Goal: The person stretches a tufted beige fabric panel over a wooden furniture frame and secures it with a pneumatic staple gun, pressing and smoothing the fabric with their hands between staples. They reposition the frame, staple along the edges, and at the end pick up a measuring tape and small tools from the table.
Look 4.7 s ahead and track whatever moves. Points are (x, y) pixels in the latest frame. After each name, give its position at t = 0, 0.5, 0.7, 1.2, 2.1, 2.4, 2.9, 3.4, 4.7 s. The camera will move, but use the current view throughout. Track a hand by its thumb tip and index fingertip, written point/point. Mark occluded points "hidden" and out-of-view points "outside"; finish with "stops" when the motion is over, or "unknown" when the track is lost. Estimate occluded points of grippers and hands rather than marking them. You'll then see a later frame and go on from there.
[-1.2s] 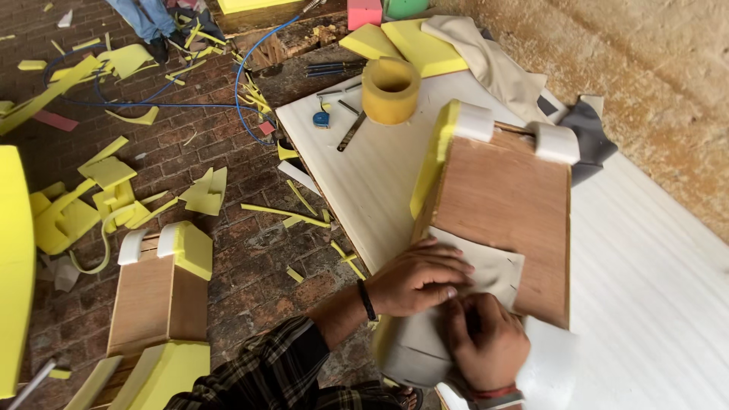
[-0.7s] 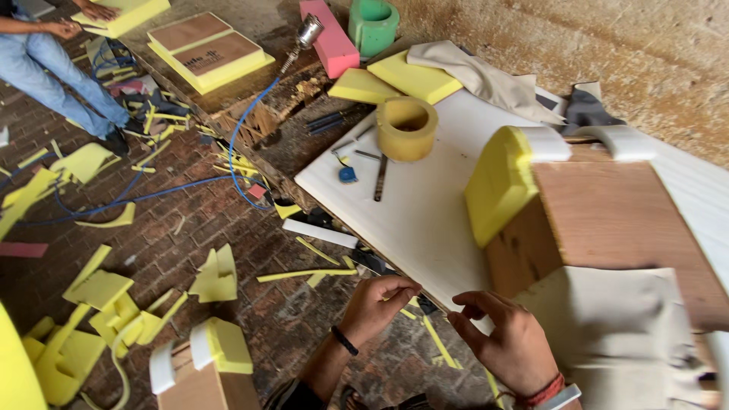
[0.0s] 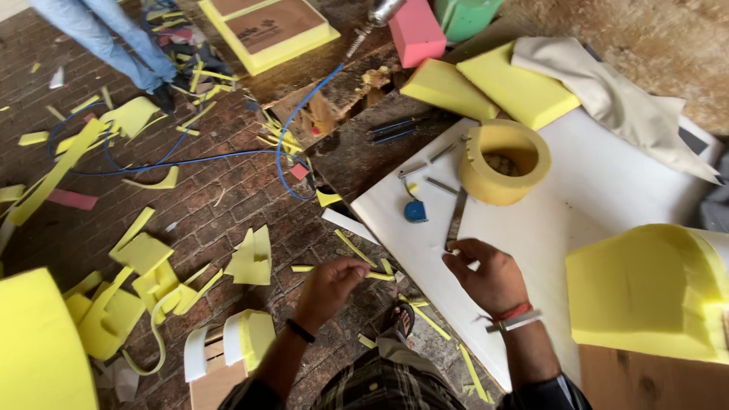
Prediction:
wooden furniture frame with foam and tufted beige fabric: (666, 353) (666, 353) (666, 353) (666, 353) (666, 353) outside (624, 346) (636, 337) (662, 326)
left hand: (361, 270)/(367, 267) (442, 229)/(449, 229) (452, 219)/(459, 220) (437, 189)/(444, 194) outside/(610, 405) outside (620, 280)/(623, 269) outside/(620, 356) outside
right hand: (445, 257)/(452, 245) (496, 247)/(505, 240) (492, 242)/(501, 236) (455, 222)/(467, 224) outside outside outside outside outside

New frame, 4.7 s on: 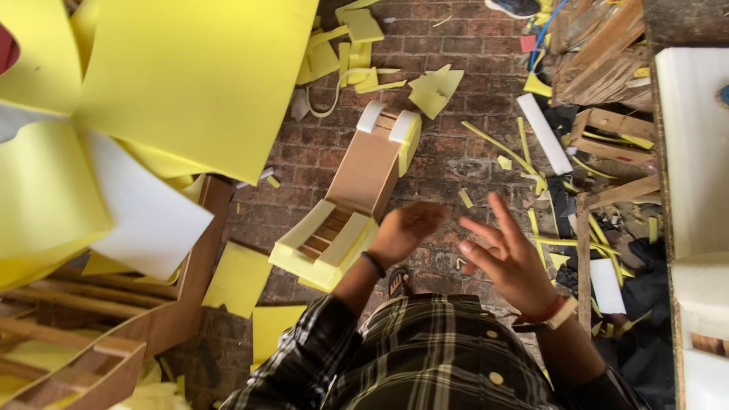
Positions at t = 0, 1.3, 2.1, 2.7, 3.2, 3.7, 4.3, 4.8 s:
left hand: (437, 222)/(443, 213) (709, 110)/(710, 116) outside outside outside outside outside outside
right hand: (468, 246)/(495, 191) outside outside outside outside outside outside outside

